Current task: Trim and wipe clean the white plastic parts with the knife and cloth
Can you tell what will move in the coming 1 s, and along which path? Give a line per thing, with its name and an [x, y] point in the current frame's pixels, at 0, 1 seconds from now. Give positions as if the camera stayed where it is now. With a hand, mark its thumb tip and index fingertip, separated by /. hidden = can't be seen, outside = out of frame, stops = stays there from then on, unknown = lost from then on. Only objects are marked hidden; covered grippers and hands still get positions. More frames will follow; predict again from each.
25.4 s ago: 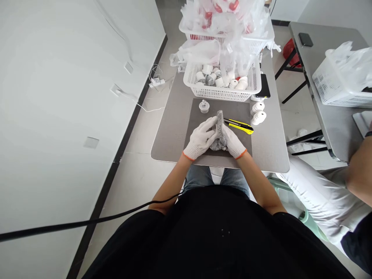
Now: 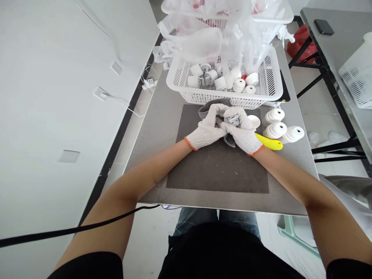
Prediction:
left hand: [228, 128]/[227, 111] [229, 119]/[223, 117]
right hand: [218, 124]/[227, 119] [212, 125]/[223, 106]

